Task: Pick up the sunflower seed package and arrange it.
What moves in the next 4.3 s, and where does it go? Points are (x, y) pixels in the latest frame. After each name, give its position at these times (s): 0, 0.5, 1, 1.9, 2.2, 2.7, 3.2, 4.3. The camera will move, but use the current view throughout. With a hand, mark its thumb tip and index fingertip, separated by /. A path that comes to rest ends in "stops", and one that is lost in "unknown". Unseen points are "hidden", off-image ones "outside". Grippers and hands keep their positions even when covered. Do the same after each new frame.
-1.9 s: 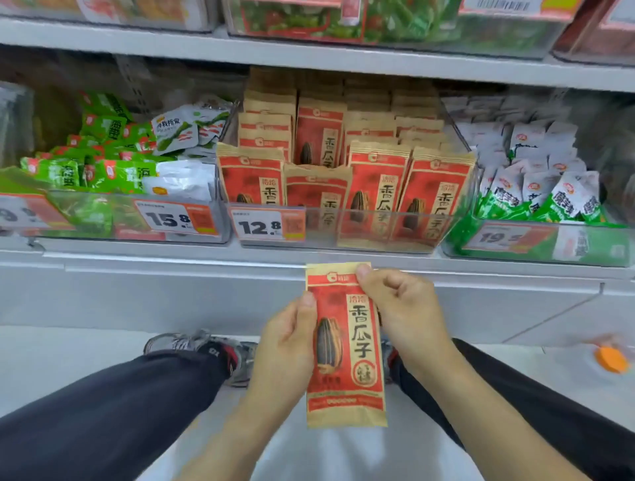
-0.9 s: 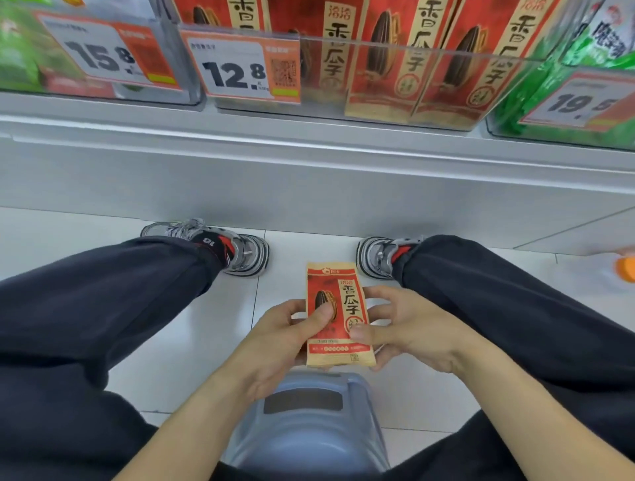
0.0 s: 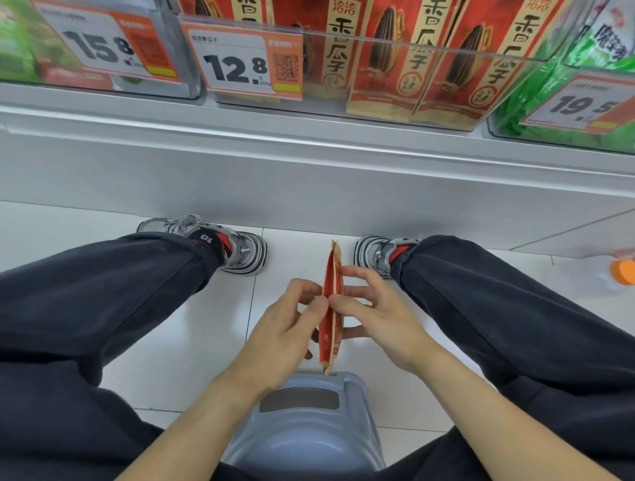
red and tan sunflower seed packet: (331, 307) (328, 335) (331, 335) (323, 288) (322, 283) (325, 289) (324, 307) (315, 322)
left hand: (322, 294)/(326, 296) (304, 284)/(306, 303) (314, 287)/(315, 306) (317, 295)/(317, 310) (315, 292)/(315, 302) (301, 300)/(312, 294) (335, 292)/(309, 251) (301, 274)/(342, 305)
right hand: (327, 300)/(333, 269) (327, 317)/(327, 317) (327, 286)/(327, 318) (325, 323)/(324, 275) (327, 321)/(326, 267) (346, 278)/(357, 251) (326, 297)/(333, 282) (323, 292)/(316, 294)

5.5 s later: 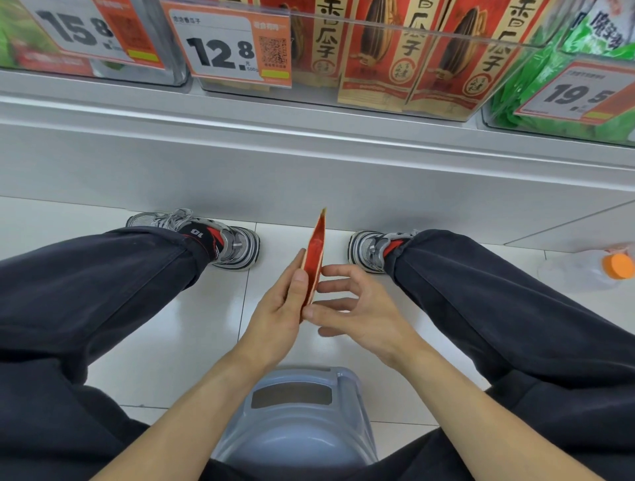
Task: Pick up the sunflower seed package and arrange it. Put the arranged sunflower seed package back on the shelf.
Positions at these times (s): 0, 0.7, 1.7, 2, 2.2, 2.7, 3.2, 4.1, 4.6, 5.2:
red and tan sunflower seed packet: (313, 268) (310, 279) (310, 333) (313, 334) (324, 316) (332, 305) (334, 302) (352, 181) outside outside
left hand: (305, 268)/(311, 248) (300, 270)/(311, 271) (304, 279)/(309, 297) (313, 278)/(315, 287) (324, 293)/(308, 256) (335, 336)/(323, 270) (329, 334)/(328, 271) (341, 207)/(322, 172) outside outside
right hand: (304, 311)/(319, 274) (308, 305)/(318, 267) (318, 301)/(312, 308) (323, 298)/(317, 304) (342, 283)/(330, 284) (338, 280)/(340, 265) (336, 287)/(338, 261) (385, 204)/(388, 184) outside outside

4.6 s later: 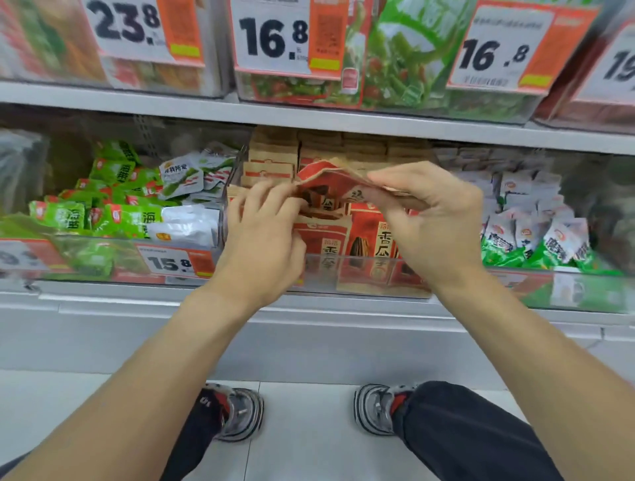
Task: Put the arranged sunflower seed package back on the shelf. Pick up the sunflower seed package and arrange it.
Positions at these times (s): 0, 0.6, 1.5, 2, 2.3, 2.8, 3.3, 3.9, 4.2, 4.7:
red and tan sunflower seed packet: (352, 185) (313, 187) (314, 193) stops
red and tan sunflower seed packet: (319, 154) (319, 154) (319, 154) (319, 154) (309, 171) (301, 176) (307, 43) (386, 254) (347, 272) (346, 291)
left hand: (294, 238)/(299, 212) (306, 232)/(296, 219) (298, 203)/(302, 202) (302, 193)/(307, 190) (300, 194)/(307, 192) (301, 191)/(295, 171) (326, 133)/(338, 132) (325, 231)/(347, 257) (311, 250)/(333, 268) (335, 299)/(333, 283)
right hand: (373, 186)/(376, 170) (336, 174)/(329, 167) (321, 185)/(329, 174) (332, 162)/(345, 151) (327, 181)/(334, 158) (332, 173)/(328, 174) (418, 104)/(435, 80) (377, 220)/(362, 242) (348, 294)/(343, 274) (360, 369)/(346, 284)

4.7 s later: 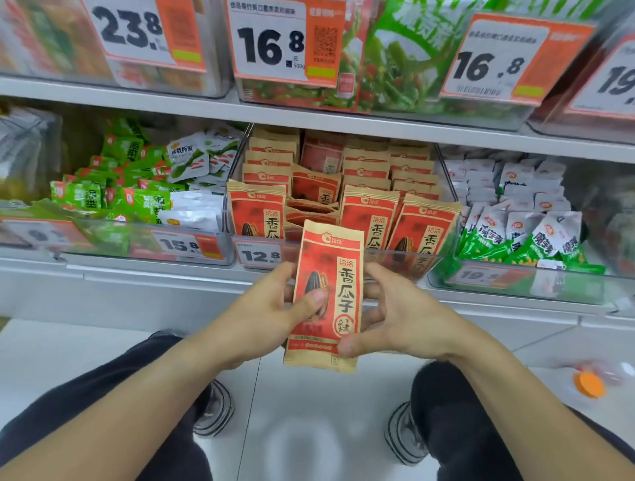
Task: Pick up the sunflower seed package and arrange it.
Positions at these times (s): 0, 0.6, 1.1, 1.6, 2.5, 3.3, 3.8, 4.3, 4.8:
red and tan sunflower seed packet: (326, 296) (321, 370) (299, 368) (306, 342) (309, 336) (302, 352) (291, 357) (298, 366) (303, 349)
left hand: (323, 292)/(324, 276) (340, 352)/(328, 355) (295, 328)/(297, 352) (304, 311)/(301, 330) (302, 356)/(297, 374) (292, 349)/(302, 345) (282, 314)/(278, 304) (307, 322)/(291, 298) (312, 332)/(300, 298)
right hand: (340, 351)/(335, 276) (327, 335)/(328, 325) (300, 321)/(299, 335) (305, 318)/(313, 340) (310, 377)/(313, 346) (314, 327)/(314, 334) (315, 318)/(306, 340) (310, 323)/(299, 335) (325, 314)/(313, 321)

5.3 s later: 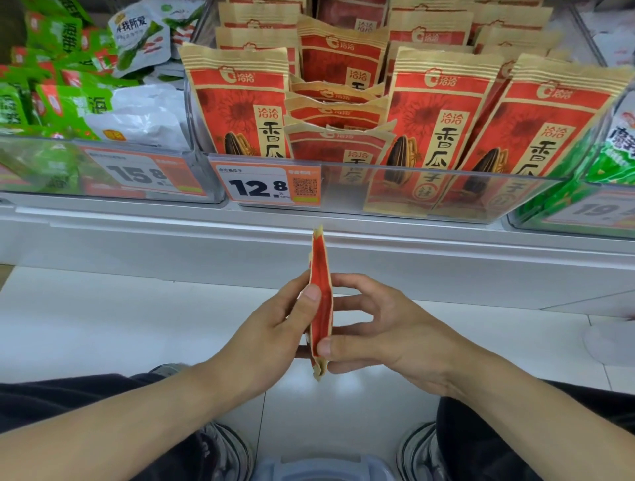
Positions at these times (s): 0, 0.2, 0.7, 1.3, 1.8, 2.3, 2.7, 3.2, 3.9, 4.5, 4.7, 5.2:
red and tan sunflower seed packet: (319, 303) (318, 297) (311, 308) (318, 331) (312, 359) (336, 317) (343, 310) (338, 304) (321, 326) (327, 293) (344, 257) (498, 72)
left hand: (313, 287)/(330, 265) (311, 283)/(330, 256) (311, 281)/(321, 277) (297, 291)/(314, 267) (316, 293)/(321, 314) (337, 330)/(311, 254) (343, 360)/(334, 273) (331, 348)/(326, 271) (355, 346)/(356, 314) (313, 312)/(311, 283) (312, 271)/(320, 224) (304, 107)/(288, 24)
right hand: (317, 352)/(312, 281) (322, 351)/(311, 276) (304, 372)/(314, 278) (338, 294)/(338, 292) (327, 303)/(324, 326) (359, 279)/(350, 293) (353, 281)/(353, 271) (334, 326)/(340, 275) (333, 295)/(334, 300) (346, 310)/(362, 298) (364, 280)/(364, 253) (492, 136)/(516, 91)

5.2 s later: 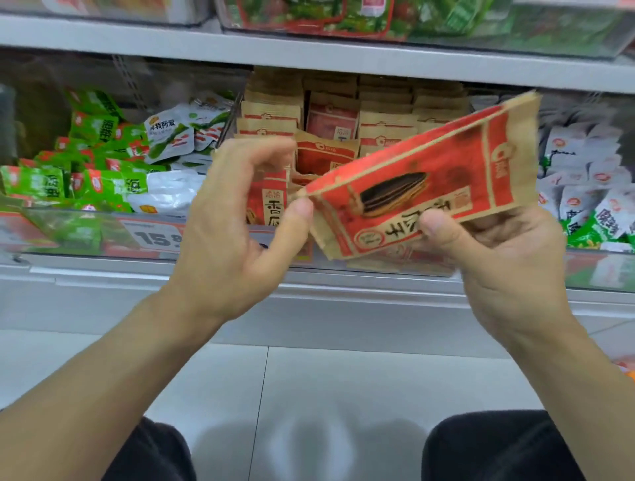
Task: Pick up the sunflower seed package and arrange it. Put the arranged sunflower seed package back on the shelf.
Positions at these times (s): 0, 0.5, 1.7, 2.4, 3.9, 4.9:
red and tan sunflower seed packet: (422, 183) (390, 141) (324, 144) (324, 153) hidden hidden
red and tan sunflower seed packet: (331, 118) (331, 118) (331, 118) (333, 117) (340, 251) (344, 189)
left hand: (305, 198)/(294, 149) (331, 169)/(310, 146) (301, 149)/(300, 127) (308, 150)/(312, 120) (306, 178)/(343, 208) (309, 159)/(328, 192)
right hand: (427, 217)/(439, 189) (409, 174)/(436, 166) (330, 144)/(335, 139) (336, 126)/(345, 105) (386, 162)/(364, 176) (363, 256)/(361, 165)

